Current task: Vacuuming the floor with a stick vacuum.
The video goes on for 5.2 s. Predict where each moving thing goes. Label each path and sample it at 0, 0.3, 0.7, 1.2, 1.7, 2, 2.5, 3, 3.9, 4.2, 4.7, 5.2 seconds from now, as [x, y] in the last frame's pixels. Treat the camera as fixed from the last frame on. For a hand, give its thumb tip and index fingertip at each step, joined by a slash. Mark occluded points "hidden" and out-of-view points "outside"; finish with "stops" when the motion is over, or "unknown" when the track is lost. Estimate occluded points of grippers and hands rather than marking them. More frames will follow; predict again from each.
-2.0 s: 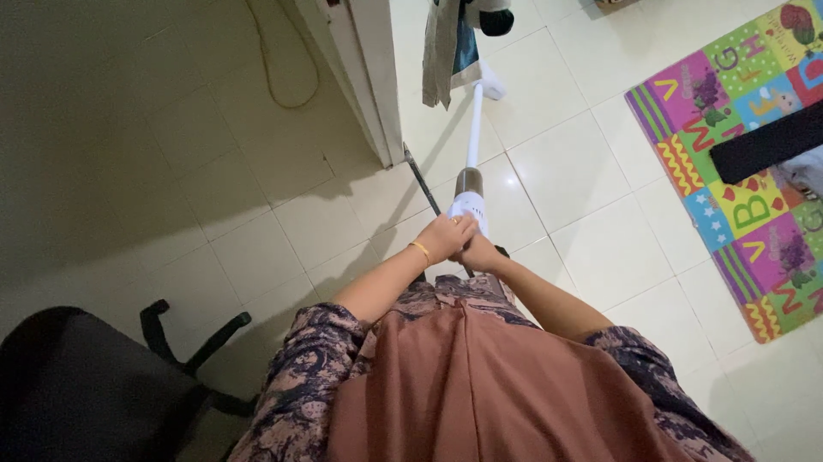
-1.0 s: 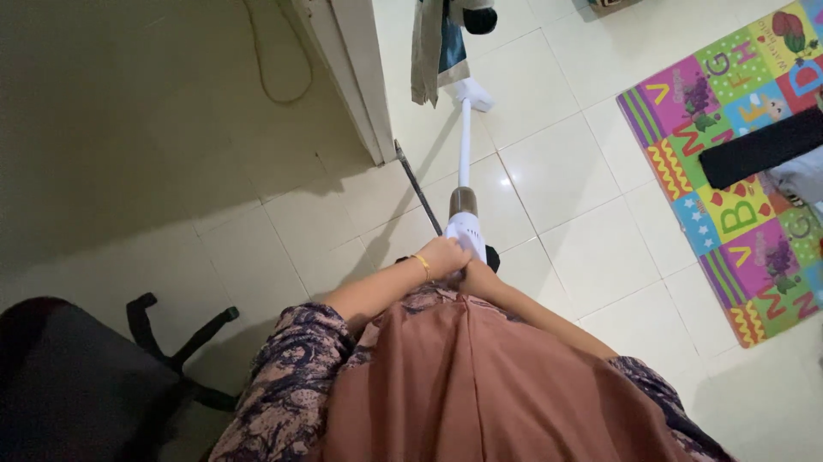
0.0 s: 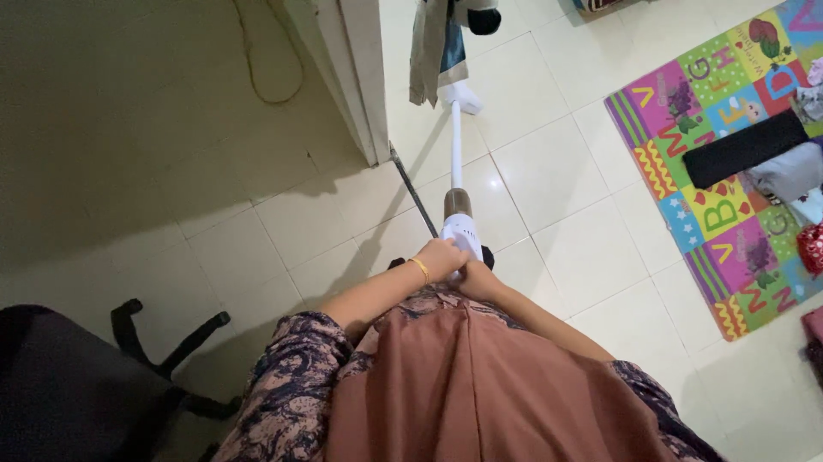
white stick vacuum: [458, 203] [454, 192] [446, 206] [447, 192] [452, 195] [471, 177] [517, 144] [552, 138] [617, 61] [649, 41] [727, 25] [796, 22]
left hand: [453, 264]/[457, 258] [448, 253]/[454, 247] [443, 265]/[448, 259] [441, 255]/[448, 247] [452, 257]/[455, 251] [474, 238]/[477, 233] [520, 208]/[525, 198] [553, 208]/[559, 190] [601, 122]/[615, 112] [621, 98]/[634, 93] [703, 85]/[718, 76] [786, 83]/[800, 75]
right hand: [448, 282]/[451, 267] [444, 271]/[452, 263] [439, 285]/[440, 268] [437, 270]/[442, 256] [444, 277]/[450, 266] [465, 257]/[470, 245] [524, 219]/[525, 210] [556, 209]/[562, 205] [608, 126]/[610, 128] [630, 100]/[629, 102] [723, 82]/[719, 85] [812, 81]/[807, 82]

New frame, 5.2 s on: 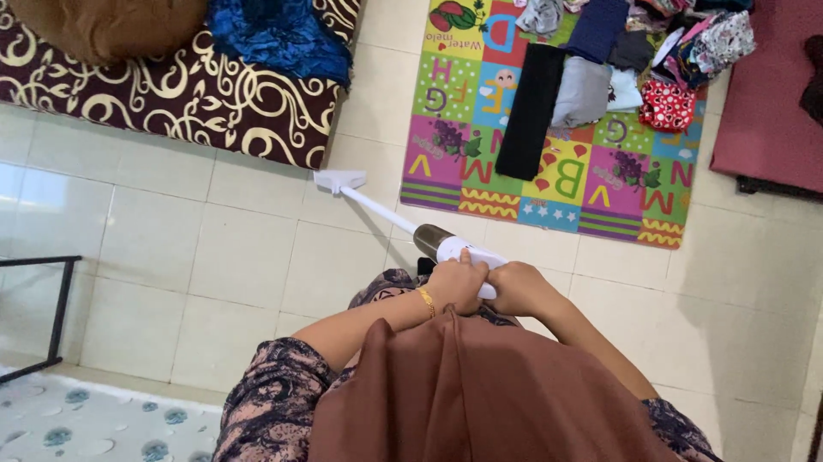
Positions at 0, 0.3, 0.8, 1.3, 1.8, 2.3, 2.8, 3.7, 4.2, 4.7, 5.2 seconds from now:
white stick vacuum: [431, 239] [441, 233] [434, 187] [411, 128] [402, 96] [431, 16] outside outside outside outside [719, 85]
left hand: [474, 298]/[478, 268] [486, 292]/[490, 267] [466, 247]/[476, 221] [424, 189]/[434, 172] [396, 165]/[410, 156] [427, 86]/[432, 78] [481, 22]/[485, 1] outside outside [661, 12]/[651, 48] [671, 101]/[665, 126]
right hand: [487, 301]/[486, 289] [496, 299]/[498, 286] [469, 250]/[478, 241] [429, 192]/[436, 186] [395, 174]/[407, 163] [423, 90]/[436, 86] [493, 2]/[497, 1] outside outside outside [665, 59]/[663, 86]

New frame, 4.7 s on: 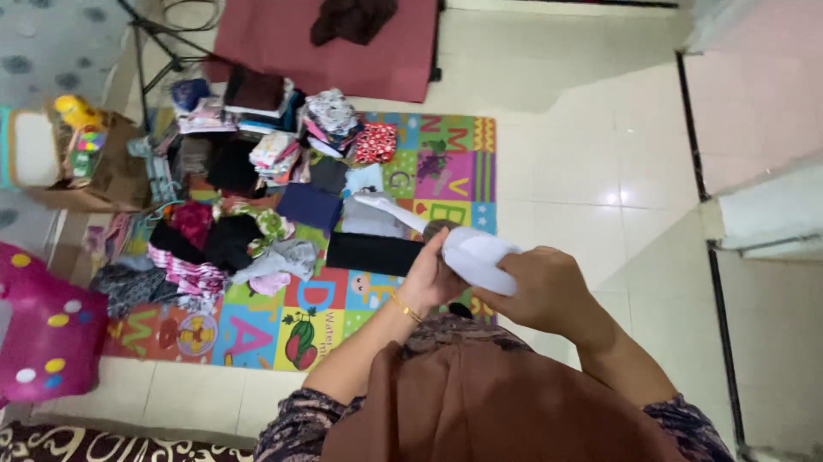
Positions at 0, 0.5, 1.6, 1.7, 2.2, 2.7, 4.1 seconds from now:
white stick vacuum: [437, 234] [499, 171] [486, 203] [485, 211] [475, 198] [469, 211] [474, 224]
left hand: [446, 226]/[474, 229] [495, 197]/[514, 198] [482, 272]/[491, 238] [486, 281]/[494, 242] [468, 256]/[471, 242] [465, 280]/[469, 261] [475, 289]/[482, 275]
right hand: [475, 294]/[497, 275] [496, 223]/[522, 223] [489, 272]/[497, 273] [488, 281]/[494, 268] [469, 268]/[484, 257] [471, 282]/[475, 271] [485, 297]/[486, 287]

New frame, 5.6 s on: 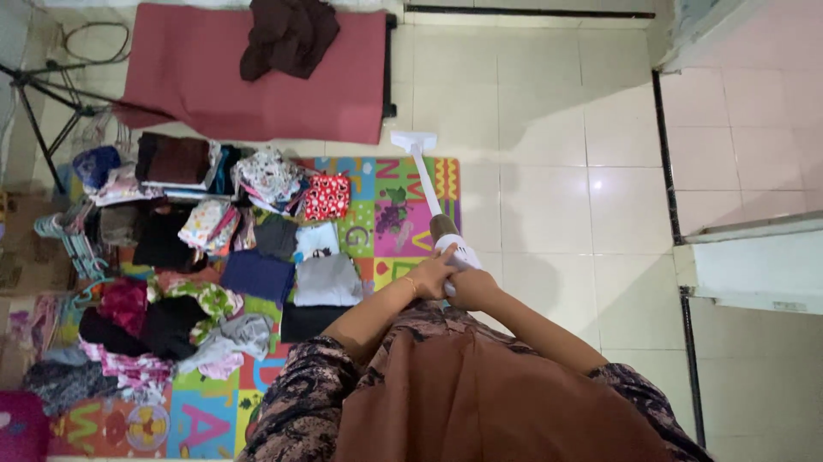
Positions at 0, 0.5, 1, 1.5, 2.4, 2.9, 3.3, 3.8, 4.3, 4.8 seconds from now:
white stick vacuum: [442, 227] [461, 176] [498, 101] [555, 27] outside outside outside outside outside outside
left hand: [447, 296]/[460, 273] [454, 243]/[461, 225] [497, 160]/[504, 144] [582, 78]/[585, 64] outside outside outside outside outside outside
right hand: [450, 298]/[455, 289] [456, 242]/[463, 233] [508, 159]/[512, 154] [598, 64]/[588, 51] outside outside outside outside outside outside

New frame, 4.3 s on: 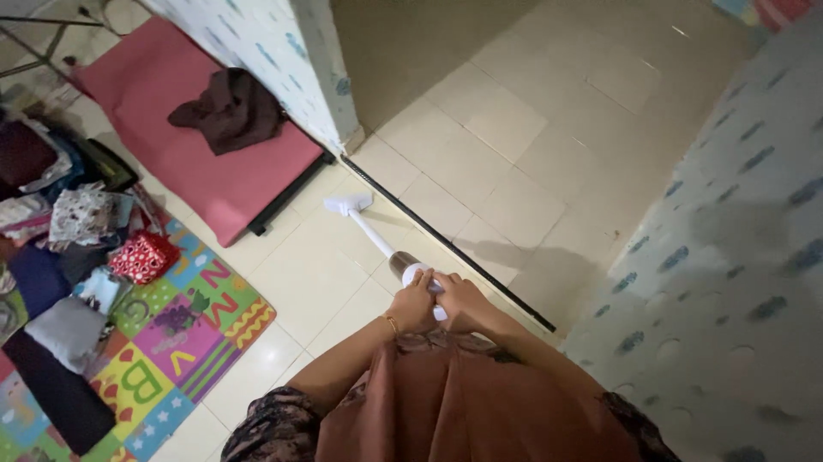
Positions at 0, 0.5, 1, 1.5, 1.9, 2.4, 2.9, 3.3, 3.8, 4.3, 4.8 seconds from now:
white stick vacuum: [403, 264] [393, 306] [388, 347] [396, 404] [347, 450] outside outside outside outside outside outside
left hand: [433, 319]/[431, 294] [418, 364]/[422, 340] [422, 407]/[424, 378] [426, 437]/[404, 418] [349, 422]/[373, 408] outside/[259, 458] outside outside outside outside outside
right hand: [444, 326]/[440, 305] [422, 379]/[427, 355] [433, 411]/[430, 391] [446, 459]/[443, 438] outside outside outside outside outside outside outside

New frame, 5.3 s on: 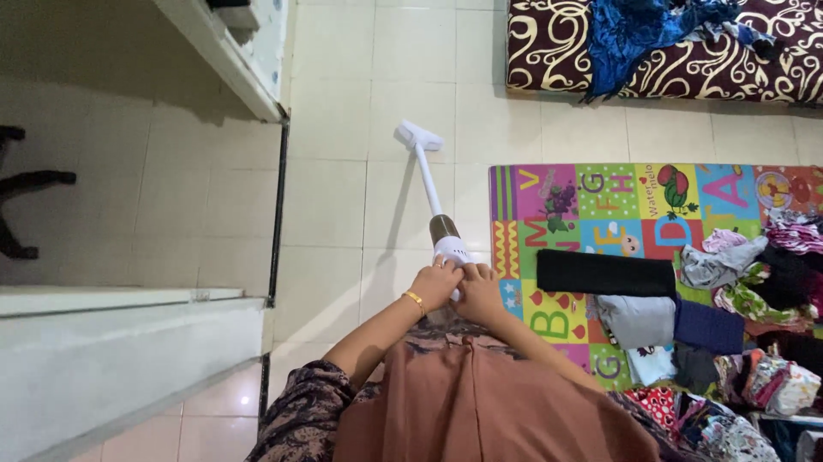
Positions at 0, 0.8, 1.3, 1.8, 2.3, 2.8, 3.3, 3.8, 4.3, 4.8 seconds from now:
white stick vacuum: [444, 228] [478, 98] [470, 70] outside outside outside outside outside outside outside
left hand: [452, 281]/[453, 275] [482, 157]/[487, 146] [475, 127]/[482, 113] [460, 41]/[468, 33] outside outside outside outside outside outside
right hand: [453, 301]/[455, 281] [484, 166]/[483, 146] [477, 139]/[472, 121] [460, 57]/[462, 50] [458, 10]/[460, 1] outside outside outside outside outside

